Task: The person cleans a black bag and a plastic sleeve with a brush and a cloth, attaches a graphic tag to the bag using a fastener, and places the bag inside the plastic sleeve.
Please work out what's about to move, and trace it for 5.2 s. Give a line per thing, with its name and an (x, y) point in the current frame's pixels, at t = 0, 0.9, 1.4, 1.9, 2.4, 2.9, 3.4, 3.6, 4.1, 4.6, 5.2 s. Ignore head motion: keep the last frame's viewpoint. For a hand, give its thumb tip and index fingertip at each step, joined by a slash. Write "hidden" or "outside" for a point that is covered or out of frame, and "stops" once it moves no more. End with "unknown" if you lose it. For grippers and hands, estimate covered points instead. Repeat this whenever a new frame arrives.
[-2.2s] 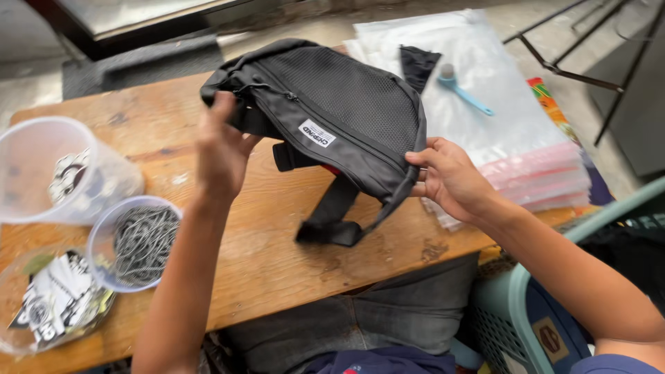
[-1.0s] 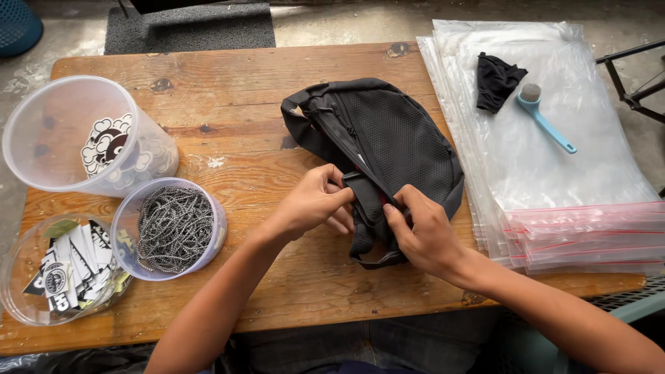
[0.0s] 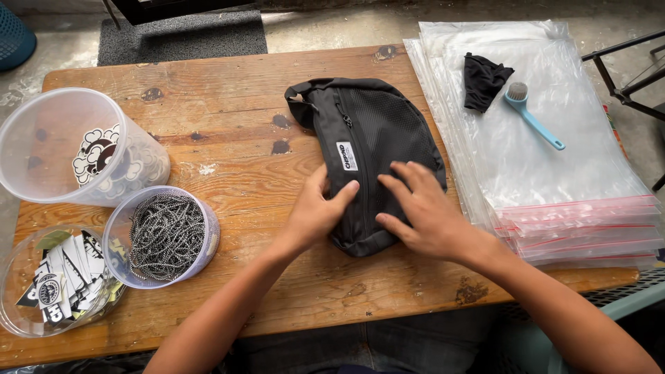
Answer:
black waist bag: (374, 158) (374, 165) (372, 165) (373, 165) (373, 165) (374, 174) (375, 177) stops
light blue brush: (531, 116) (531, 116) (531, 116) (531, 116) (531, 116) (531, 116) (525, 114) (535, 103) (362, 139) (347, 149) (354, 238)
left hand: (360, 186)/(356, 176) (343, 184)/(346, 194) (339, 180)/(344, 172) (364, 212)/(360, 172) (364, 219)/(367, 174) (368, 210)/(370, 177) (346, 184)/(348, 150) (337, 188)/(329, 147) (325, 193)/(324, 156) (321, 192)/(320, 155) (323, 193)/(330, 162)
right hand: (379, 223)/(381, 184) (374, 235)/(378, 193) (372, 238)/(377, 194) (360, 237)/(360, 185) (362, 238)/(375, 178) (415, 192)/(413, 177) (530, 134)/(535, 126) (550, 128)/(557, 118) (371, 148)/(361, 136) (354, 164)/(348, 157) (364, 249)/(356, 248)

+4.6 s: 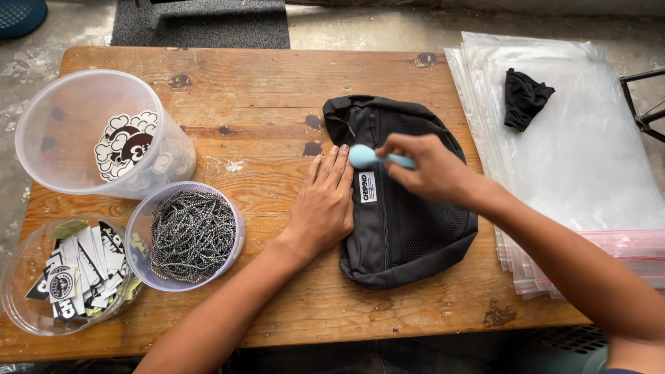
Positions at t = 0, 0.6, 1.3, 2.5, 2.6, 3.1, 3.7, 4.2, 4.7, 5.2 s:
black waist bag: (403, 189) (405, 190) (409, 191) (409, 195) (407, 197) (407, 197) (409, 197) (410, 200) stops
light blue brush: (381, 158) (391, 254) (417, 256) (490, 217) (483, 247) (407, 246) (439, 262) (475, 216) (443, 208) (396, 105)
left hand: (351, 200)/(353, 162) (353, 202)/(364, 170) (380, 215)/(379, 184) (385, 223)/(394, 190) (384, 224)/(394, 191) (384, 224)/(394, 192) (388, 227)/(397, 194) (387, 228)/(397, 195) (379, 217)/(375, 179) (375, 218)/(372, 180)
right hand: (390, 175)/(384, 167) (401, 266)/(392, 264) (425, 256)/(418, 262) (498, 232)/(488, 222) (498, 257)/(478, 259) (422, 248)/(411, 249) (451, 266)/(440, 271) (492, 241)/(477, 229) (450, 217)/(431, 200) (401, 122)/(395, 112)

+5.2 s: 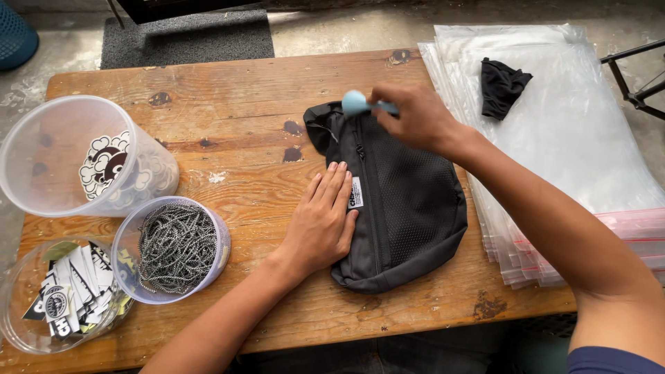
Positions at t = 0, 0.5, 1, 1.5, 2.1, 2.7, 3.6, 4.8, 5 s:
black waist bag: (395, 195) (392, 196) (382, 207) (378, 209) (381, 209) (380, 205) (390, 212) (384, 203) (387, 207)
light blue brush: (371, 105) (412, 269) (484, 199) (480, 162) (476, 236) (509, 224) (479, 238) (378, 234) (390, 268)
left hand: (357, 218)/(352, 180) (353, 225)/(352, 183) (398, 186)/(423, 166) (410, 153)/(418, 154) (414, 146)/(421, 147) (449, 247)/(430, 245) (425, 245)/(427, 237) (335, 206)/(343, 192) (340, 209)/(346, 191)
right hand: (378, 121)/(372, 112) (421, 273)/(415, 272) (490, 214)/(488, 202) (486, 175)/(484, 163) (489, 241)/(478, 249) (519, 240)/(511, 228) (493, 254)/(483, 243) (392, 250)/(379, 242) (401, 278)/(390, 276)

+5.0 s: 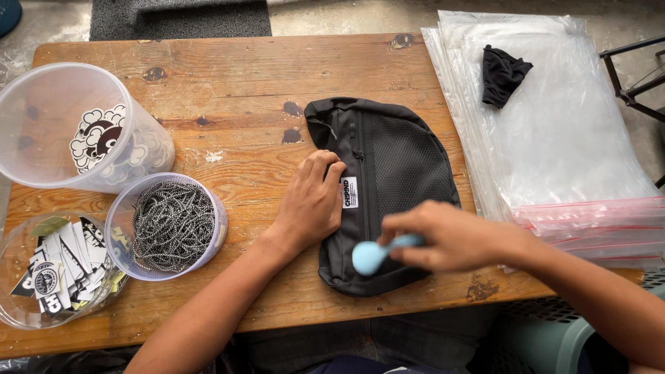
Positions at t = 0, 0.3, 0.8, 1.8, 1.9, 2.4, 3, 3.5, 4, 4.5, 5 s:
black waist bag: (384, 191) (386, 193) (384, 193) (377, 187) (379, 185) (382, 179) (380, 177) (379, 176) (380, 178) (385, 182) (386, 183)
light blue brush: (387, 249) (397, 250) (447, 265) (449, 123) (447, 124) (428, 136) (367, 148) (356, 138) (381, 224) (372, 131) (383, 100)
left hand: (338, 192)/(344, 174) (340, 193)/(345, 175) (337, 191)/(344, 173) (351, 184)/(322, 178) (343, 185)/(321, 184) (337, 180)/(322, 151) (328, 182)/(332, 144) (330, 179)/(331, 146) (336, 184)/(334, 150) (340, 189)/(341, 153) (341, 190)/(342, 157)
right hand: (398, 258)/(386, 258) (407, 261)/(404, 258) (445, 253)/(456, 253) (433, 153)/(452, 152) (431, 151)/(451, 150) (429, 159)/(443, 153) (375, 157)/(381, 149) (362, 153)/(361, 144) (395, 233)/(391, 229) (381, 143)/(378, 132) (390, 115)/(386, 104)

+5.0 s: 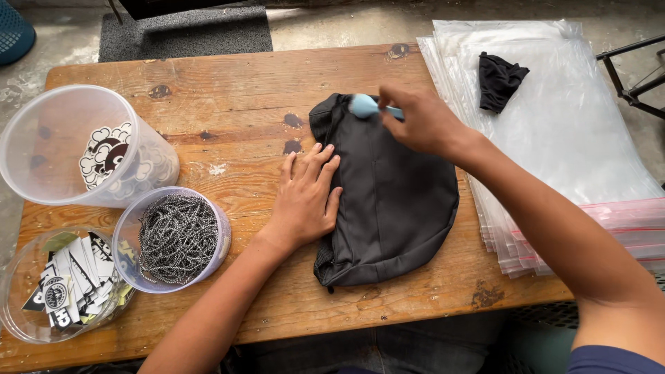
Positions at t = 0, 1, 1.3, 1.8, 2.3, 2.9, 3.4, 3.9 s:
light blue brush: (378, 108) (374, 267) (440, 203) (438, 116) (418, 92) (454, 146) (421, 208) (377, 199)
right hand: (385, 122)/(382, 112) (385, 274)/(374, 271) (454, 220)/(439, 206) (443, 133)/(445, 119) (420, 108)/(425, 97) (460, 161)/(467, 153) (433, 225)/(431, 217) (389, 219)/(383, 206)

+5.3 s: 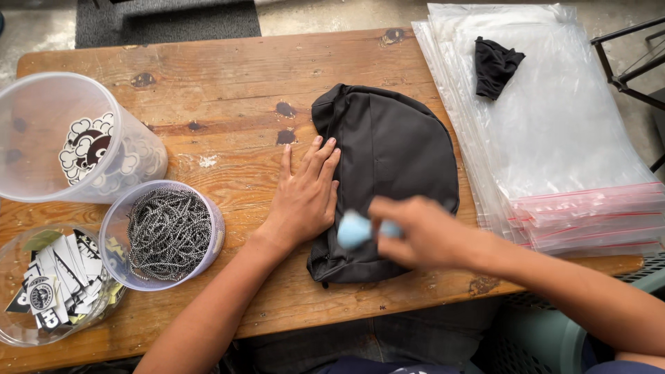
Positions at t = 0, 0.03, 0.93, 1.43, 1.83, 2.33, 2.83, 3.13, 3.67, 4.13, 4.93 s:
black waist bag: (386, 183) (385, 182) (383, 180) (387, 187) (390, 182) (380, 165) (368, 169) (376, 166) (376, 174) stops
light blue brush: (371, 229) (367, 243) (398, 273) (315, 153) (326, 126) (432, 83) (418, 129) (547, 123) (553, 136) (553, 136) hidden
left hand: (336, 189)/(340, 155) (336, 189)/(340, 155) (334, 190)/(339, 155) (272, 161)/(272, 140) (260, 167)/(267, 151) (353, 207)/(368, 189) (370, 226)/(381, 206) (388, 220)/(381, 210) (405, 211)/(409, 204) (145, 267)/(158, 264) (71, 258)/(82, 258)
right hand: (383, 236)/(382, 228) (379, 257)/(375, 249) (409, 285)/(398, 263) (322, 181)/(334, 162) (352, 164)/(354, 150) (415, 125)/(429, 118) (419, 158)/(437, 143) (557, 143)/(556, 142) (510, 160)/(514, 137) (260, 240)/(254, 226) (190, 253)/(191, 243)

